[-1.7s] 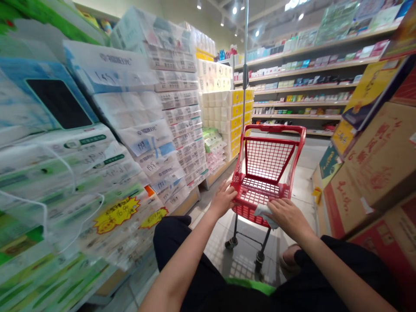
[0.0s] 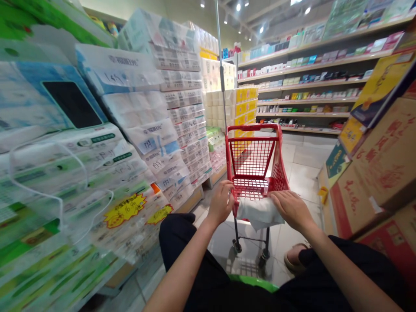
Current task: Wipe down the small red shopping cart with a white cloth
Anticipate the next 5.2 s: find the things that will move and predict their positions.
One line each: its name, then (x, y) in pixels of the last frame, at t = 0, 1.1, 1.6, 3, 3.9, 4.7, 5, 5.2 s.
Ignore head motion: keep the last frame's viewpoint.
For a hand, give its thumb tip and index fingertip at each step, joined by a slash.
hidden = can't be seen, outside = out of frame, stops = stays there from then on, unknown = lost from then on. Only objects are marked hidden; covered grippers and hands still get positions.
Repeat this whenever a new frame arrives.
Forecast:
small red shopping cart: (255, 177) (259, 177) (259, 178) (255, 176) (251, 181) (247, 182) stops
white cloth: (259, 212) (236, 196) (237, 197) (230, 183) (263, 212) (242, 199) (256, 216) (244, 205)
left hand: (232, 196)/(238, 191) (246, 208)/(248, 202) (241, 204)/(244, 198) (231, 192)/(236, 188) (265, 218)/(273, 211) (250, 212)/(256, 206) (269, 232)/(270, 221) (249, 211)/(251, 203)
right hand: (272, 200)/(267, 197) (254, 205)/(257, 209) (256, 218)/(259, 218) (247, 211)/(253, 214) (284, 215)/(277, 210) (275, 213)/(270, 213) (270, 212)/(269, 218) (267, 212)/(266, 215)

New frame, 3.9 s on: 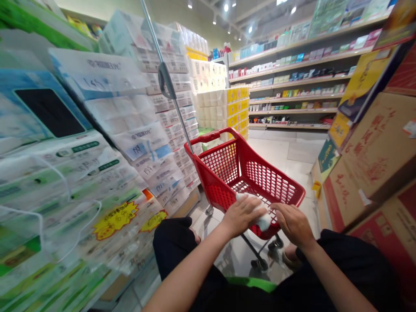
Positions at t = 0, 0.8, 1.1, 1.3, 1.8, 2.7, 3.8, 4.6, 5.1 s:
small red shopping cart: (243, 181) (239, 183) (239, 182) (238, 182) (234, 181) (233, 178) (232, 179) (233, 184) (239, 184)
white cloth: (256, 212) (234, 200) (249, 217) (237, 207) (214, 180) (212, 204) (248, 213) (248, 194) (238, 230)
left hand: (258, 219)/(265, 211) (243, 213)/(249, 206) (262, 232)/(263, 221) (242, 212)/(244, 204) (214, 185)/(220, 180) (232, 215)/(232, 208) (233, 207)/(230, 200) (211, 202)/(210, 212) (213, 204)/(212, 212)
right hand: (276, 213)/(270, 209) (267, 213)/(263, 212) (262, 212)/(262, 217) (259, 212)/(259, 215) (257, 221)/(258, 211) (242, 217)/(238, 202) (251, 212)/(254, 209) (252, 187)/(249, 186) (243, 228)/(242, 223)

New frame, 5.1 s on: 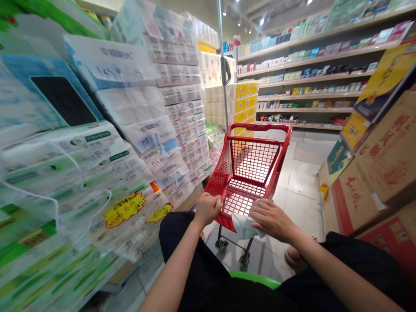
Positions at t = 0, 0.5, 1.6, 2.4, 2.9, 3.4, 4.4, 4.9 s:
small red shopping cart: (248, 180) (247, 179) (251, 178) (255, 177) (260, 175) (263, 176) (251, 179) (253, 179)
white cloth: (246, 226) (264, 186) (253, 221) (231, 202) (250, 205) (244, 205) (258, 226) (244, 204)
left hand: (220, 199)/(219, 207) (234, 215)/(224, 206) (246, 220)/(249, 215) (231, 203)/(233, 198) (263, 212)/(259, 206) (250, 210)/(247, 204) (260, 232)/(263, 221) (244, 200)/(245, 196)
right hand: (251, 225)/(249, 219) (270, 181)/(263, 178) (266, 218)/(255, 206) (279, 203)/(271, 193) (270, 213)/(270, 210) (279, 218)/(279, 214) (282, 227)/(274, 208) (257, 225)/(260, 217)

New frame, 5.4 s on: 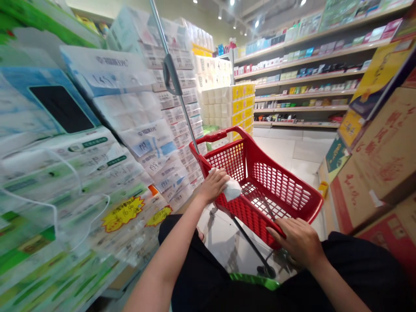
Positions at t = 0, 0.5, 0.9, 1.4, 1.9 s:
small red shopping cart: (254, 184) (250, 182) (249, 181) (240, 181) (232, 180)
white cloth: (229, 186) (235, 195) (238, 203) (223, 185) (232, 216)
left hand: (227, 185)/(230, 179) (239, 193)/(241, 190) (240, 198)/(242, 196) (222, 179)/(225, 177) (236, 219)/(235, 211)
right hand: (271, 227)/(279, 229) (258, 220)/(263, 223) (260, 232)/(266, 221) (270, 216)/(277, 210) (252, 214)/(261, 211)

